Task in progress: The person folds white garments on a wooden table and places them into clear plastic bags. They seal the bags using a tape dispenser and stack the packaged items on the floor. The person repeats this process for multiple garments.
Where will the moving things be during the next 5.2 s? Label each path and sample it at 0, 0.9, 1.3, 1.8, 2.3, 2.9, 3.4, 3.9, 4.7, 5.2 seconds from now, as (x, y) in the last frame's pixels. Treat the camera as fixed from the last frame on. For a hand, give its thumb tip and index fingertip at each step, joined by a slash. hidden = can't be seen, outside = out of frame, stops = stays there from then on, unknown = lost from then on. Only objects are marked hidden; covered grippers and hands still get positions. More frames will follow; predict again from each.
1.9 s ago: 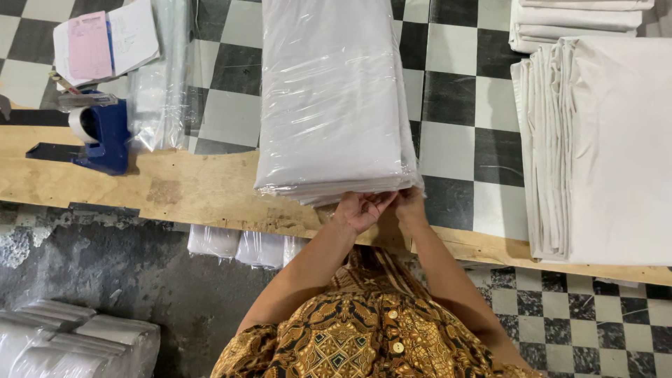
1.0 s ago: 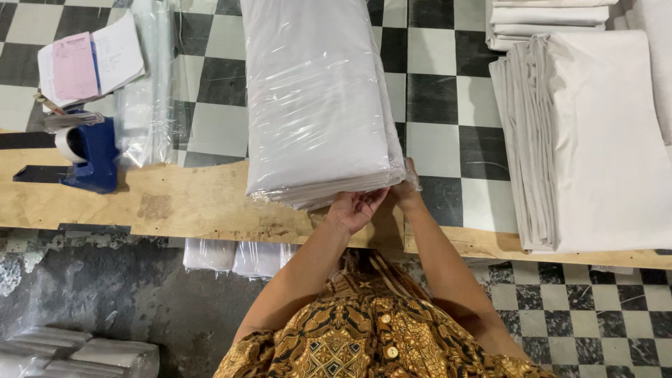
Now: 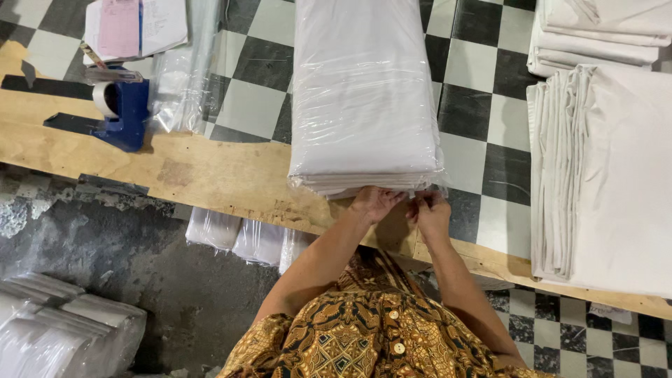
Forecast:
stack of white garments in clear plastic bag: (364, 94) (367, 87) (375, 85) (358, 71) (368, 84) stops
blue tape dispenser: (124, 112) (124, 112) (124, 112) (124, 112) (124, 112) (159, 116) (157, 106) (168, 103) (133, 103) (133, 103)
metal cutter with clear handle: (113, 75) (113, 75) (113, 75) (113, 75) (113, 75) (113, 75) (148, 70) (178, 161) (169, 138) (175, 155)
strip of clear tape: hidden hidden hidden hidden hidden hidden hidden hidden (177, 185) (184, 212)
left hand: (387, 173)/(396, 176) (372, 181)/(396, 149) (403, 179)/(424, 160) (399, 202)/(413, 170) (267, 194)/(250, 179) (202, 147)/(151, 142) (196, 132)/(183, 136) (189, 116)/(195, 128) (178, 217)/(187, 222) (186, 247)/(196, 254)
right hand: (418, 196)/(417, 195) (431, 170)/(429, 157) (363, 181)/(363, 166) (348, 198)/(342, 185) (330, 234)/(321, 224) (228, 97)/(233, 93) (228, 63)/(233, 61) (217, 156)/(215, 154) (212, 132)/(212, 129) (216, 145)/(217, 141)

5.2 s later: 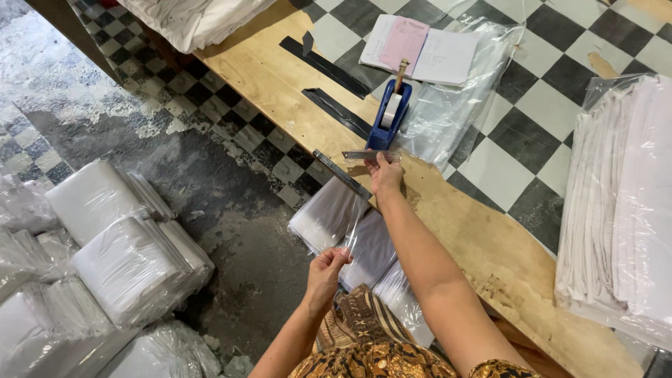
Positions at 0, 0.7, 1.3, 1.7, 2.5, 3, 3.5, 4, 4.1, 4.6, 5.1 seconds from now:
stack of white garments in clear plastic bag: (625, 205) (625, 205) (625, 205) (625, 205) (625, 205) (625, 205) (625, 205) (625, 205) (625, 205) (625, 205) (587, 220)
metal cutter with clear handle: (371, 155) (417, 149) (404, 141) (397, 111) (423, 68) (414, 89) stops
strip of clear tape: (357, 215) (364, 192) (363, 197) (365, 197) (330, 234) (348, 240) (383, 257) (514, 331) (539, 351) (536, 337) (571, 317)
left hand: (346, 250)/(348, 260) (339, 246)/(343, 255) (339, 245)/(343, 254) (337, 247)/(338, 253) (307, 267)/(307, 282) (325, 250)/(320, 269) (362, 279)/(359, 295) (439, 306)/(426, 311) (462, 318)/(446, 318) (458, 277)/(454, 267) (499, 251)/(491, 234)
right hand: (380, 152)/(382, 148) (435, 137)/(446, 134) (415, 121)/(422, 119) (409, 100)/(415, 96) (438, 66)/(441, 70) (424, 172)/(418, 173) (410, 230)/(401, 223) (595, 377)/(609, 367) outside outside outside

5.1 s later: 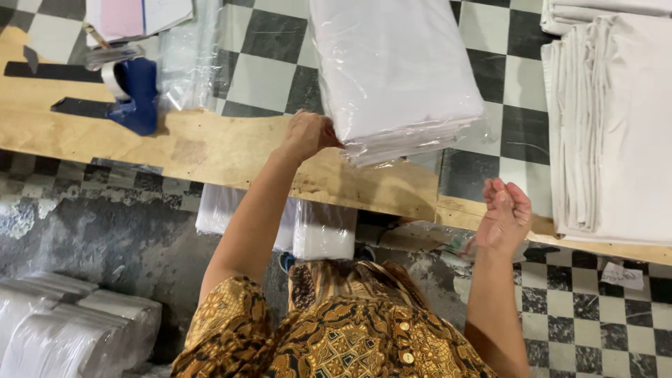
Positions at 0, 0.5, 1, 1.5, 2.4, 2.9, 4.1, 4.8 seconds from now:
stack of white garments in clear plastic bag: (394, 73) (384, 67) (365, 63) (387, 69) (436, 32) (395, 63) stops
blue tape dispenser: (133, 94) (133, 94) (133, 94) (133, 94) (133, 94) (133, 94) (188, 80) (209, 77)
metal cutter with clear handle: (113, 56) (113, 56) (113, 56) (113, 56) (113, 56) (113, 56) (206, 138) (201, 121)
strip of clear tape: (420, 163) (475, 187) (496, 170) (484, 138) hidden hidden hidden hidden
left hand: (342, 144)/(329, 134) (411, 194)/(415, 206) (451, 146)/(452, 151) (445, 158)/(449, 157) (337, 220)/(342, 217) (238, 197)/(247, 201) (195, 93)/(197, 107) (203, 143)/(208, 149)
right hand: (503, 195)/(513, 186) (507, 191)/(519, 184) (507, 188)/(518, 181) (499, 132)/(507, 125) (506, 89)/(500, 86) (434, 23)/(433, 23) (246, 129)/(245, 125) (228, 118)/(228, 115)

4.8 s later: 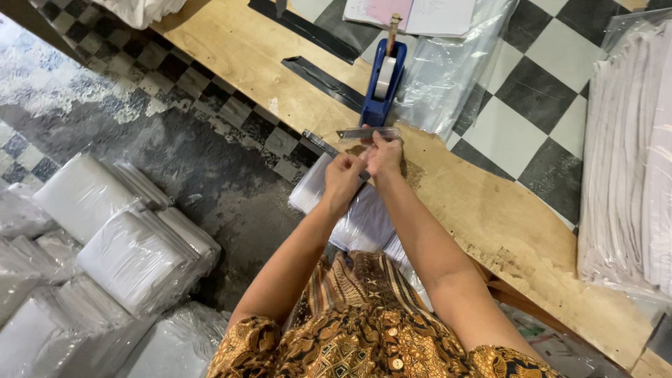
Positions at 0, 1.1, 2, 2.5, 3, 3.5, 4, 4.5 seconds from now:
metal cutter with clear handle: (368, 133) (401, 104) (388, 47) (356, 65) (406, 46) (395, 71) stops
strip of clear tape: (364, 149) (347, 187) (329, 204) (333, 204) (313, 250) (317, 256) (358, 253) (433, 271)
left hand: (364, 158)/(363, 163) (332, 236)/(336, 240) (314, 239)/(312, 248) (317, 245)/(317, 253) (307, 253)/(302, 266) (309, 259)/(305, 275) (342, 288)/(337, 302) (429, 316)/(421, 327)
right hand: (374, 132)/(374, 128) (408, 101)/(425, 87) (398, 51)/(409, 39) (367, 65)/(371, 56) (417, 45)/(432, 39) (416, 81)/(422, 83) (374, 195)/(360, 207) (460, 230)/(436, 238)

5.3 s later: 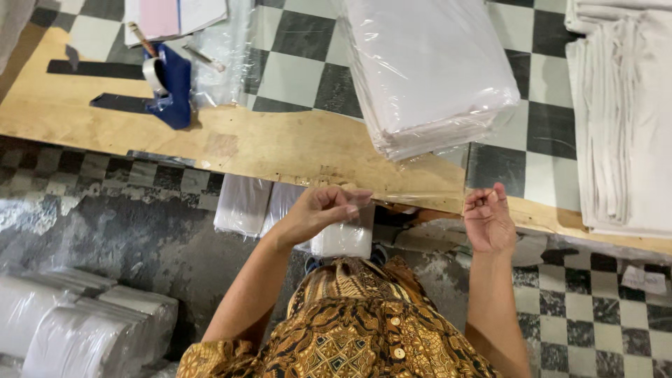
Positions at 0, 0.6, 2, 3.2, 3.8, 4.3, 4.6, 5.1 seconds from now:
stack of white garments in clear plastic bag: (430, 73) (430, 73) (410, 68) (433, 46) (438, 49) (410, 40) (405, 50) (405, 50)
metal cutter with clear handle: (204, 58) (204, 58) (204, 58) (204, 58) (204, 58) (204, 58) (204, 58) (235, 63)
strip of clear tape: (415, 196) (464, 166) (415, 184) (411, 151) hidden hidden hidden hidden
left hand: (354, 209)/(344, 216) (414, 122)/(418, 113) (354, 127)/(380, 134) (387, 115)/(414, 124) (373, 133)/(398, 136) (348, 158)/(366, 165) (309, 168)/(315, 168) (238, 191)/(250, 193)
right hand: (494, 196)/(499, 188) (517, 239)/(524, 236) (453, 208)/(457, 209) (427, 137)/(430, 136) (432, 175)/(423, 178) (418, 36)/(411, 35) (348, 22)/(341, 18) (260, 71)/(263, 65)

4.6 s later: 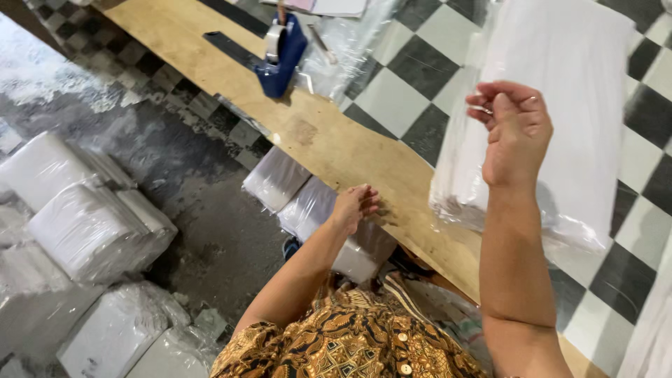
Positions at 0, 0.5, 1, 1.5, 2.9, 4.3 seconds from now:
blue tape dispenser: (280, 56) (280, 56) (280, 56) (314, 68) (289, 55) (289, 55)
metal cutter with clear handle: (321, 44) (350, 62) (365, 69) (339, 139) (295, 62) (301, 39)
strip of clear tape: hidden hidden hidden hidden (304, 139) (274, 146)
left hand: (364, 185)/(368, 188) (293, 174)/(301, 181) (283, 133)/(287, 134) (327, 86)/(319, 98) (289, 173)/(290, 181) (237, 124)/(255, 121)
right hand: (503, 99)/(498, 92) (365, 78)/(370, 74) (380, 78)/(387, 74) (358, 134)/(358, 128) (316, 74)/(324, 68) (276, 170)/(307, 146)

